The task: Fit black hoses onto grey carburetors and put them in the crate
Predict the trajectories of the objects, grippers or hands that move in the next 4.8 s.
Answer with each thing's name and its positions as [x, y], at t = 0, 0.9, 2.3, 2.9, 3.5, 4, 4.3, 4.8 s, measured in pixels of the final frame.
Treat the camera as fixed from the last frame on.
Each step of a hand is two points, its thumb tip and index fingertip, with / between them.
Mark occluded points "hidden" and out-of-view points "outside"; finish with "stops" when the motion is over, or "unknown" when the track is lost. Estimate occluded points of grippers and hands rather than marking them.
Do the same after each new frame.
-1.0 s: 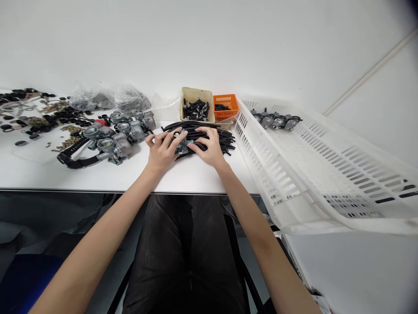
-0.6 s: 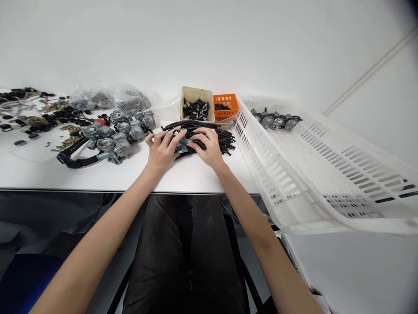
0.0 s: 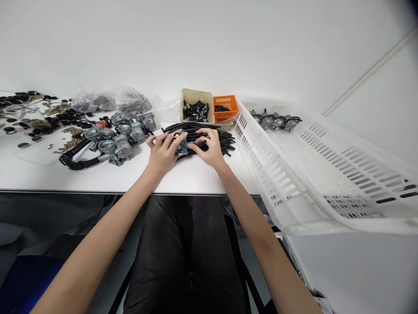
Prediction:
left hand: [182, 151]/[183, 134] [181, 149]/[181, 132] [187, 153]/[177, 128] [188, 154]/[178, 129] [188, 155]/[175, 127] [188, 154]/[175, 126] [188, 153]/[170, 125] [188, 158]/[164, 123]
right hand: [189, 145]/[193, 145] [193, 143]/[189, 139] [193, 142]/[190, 134] [196, 138]/[195, 136] [195, 139]/[193, 138] [196, 139]/[191, 139] [187, 148]/[192, 126] [185, 151]/[184, 134]

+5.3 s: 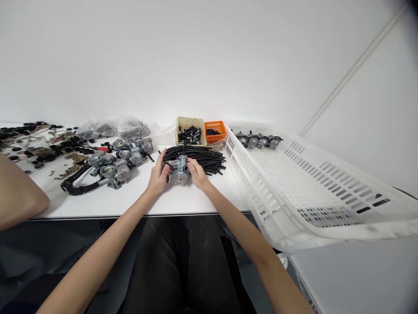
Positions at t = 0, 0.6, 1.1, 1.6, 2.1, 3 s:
grey carburetor: [178, 170] [160, 166] [155, 164] stops
long black rubber hose: hidden hidden hidden [223, 161] [222, 167] [221, 176]
left hand: [170, 166]/[166, 150] [149, 154]/[160, 156] [140, 154]/[151, 156] [143, 153]/[153, 156] [145, 154]/[155, 155] [147, 153]/[156, 156]
right hand: [187, 163]/[180, 159] [191, 163]/[191, 161] [189, 166]/[188, 165] [219, 159]/[223, 156] unknown

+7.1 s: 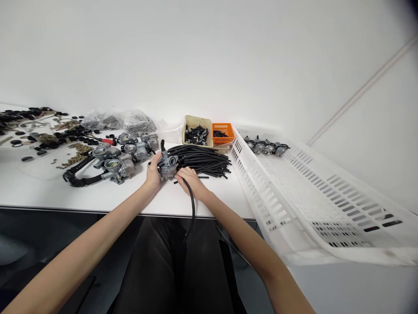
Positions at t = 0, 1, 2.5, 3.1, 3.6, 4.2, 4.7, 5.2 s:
grey carburetor: hidden [173, 170] [172, 173] [173, 175] [174, 172] [174, 168] [167, 163] [167, 163]
long black rubber hose: [193, 201] [184, 177] [168, 157] [166, 158] [164, 164] [163, 167] [168, 168] [170, 168]
right hand: [176, 176]/[177, 182] [178, 174]/[189, 165] [178, 182]/[182, 154] [180, 184]/[181, 152] [181, 177]/[183, 152] [186, 166]/[187, 158] [171, 182]/[171, 177] [181, 172]/[175, 171]

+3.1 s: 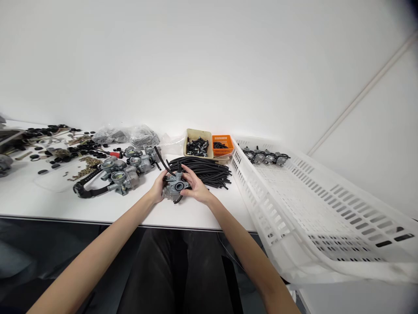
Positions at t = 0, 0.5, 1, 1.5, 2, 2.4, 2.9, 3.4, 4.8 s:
grey carburetor: [174, 186] [175, 184] [175, 179] [168, 175] [168, 174] [168, 174] [169, 176] [172, 175] [174, 178]
long black rubber hose: [167, 170] [166, 176] [164, 179] [169, 179] stops
left hand: [169, 168]/[175, 175] [171, 171]/[172, 173] [169, 171]/[171, 168] [168, 173]/[168, 167] [167, 170]/[168, 168] [165, 170]/[166, 168] [164, 171]/[165, 169] [167, 170]/[166, 169] [170, 171]/[171, 170]
right hand: [180, 195]/[181, 164] [182, 188]/[183, 164] [186, 177]/[187, 169] [172, 193]/[172, 189] [182, 183]/[176, 182] [181, 182]/[177, 184] [183, 182]/[178, 185] [175, 183]/[184, 167] [174, 185]/[182, 162]

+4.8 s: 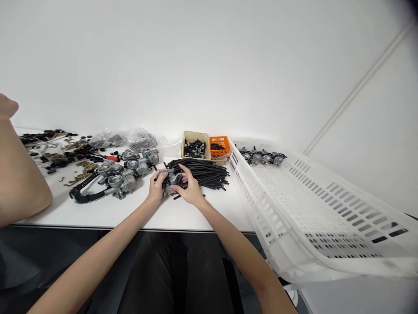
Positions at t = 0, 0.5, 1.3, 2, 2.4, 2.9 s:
grey carburetor: [172, 181] [168, 180] [171, 189] [168, 192] [171, 186] [172, 181]
long black rubber hose: [166, 182] [166, 185] [168, 198] [164, 200] [169, 193] [169, 189]
left hand: [167, 174]/[168, 173] [159, 169]/[166, 171] [170, 175]/[178, 181] [169, 176]/[178, 181] [168, 173]/[178, 175] [156, 169]/[170, 168]
right hand: [171, 187]/[179, 165] [179, 181]/[183, 165] [177, 173]/[175, 173] [174, 175]/[173, 175] [179, 171]/[181, 164] [163, 193]/[176, 174]

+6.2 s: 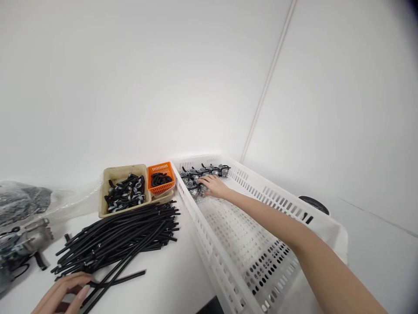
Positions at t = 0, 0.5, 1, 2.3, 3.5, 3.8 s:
second grey carburetor: outside outside outside outside [87, 276] [87, 273]
right hand: [203, 196]/[197, 181] [206, 192]/[200, 180] [196, 185]/[191, 174] outside [113, 200]/[114, 197] [114, 198]/[115, 198]

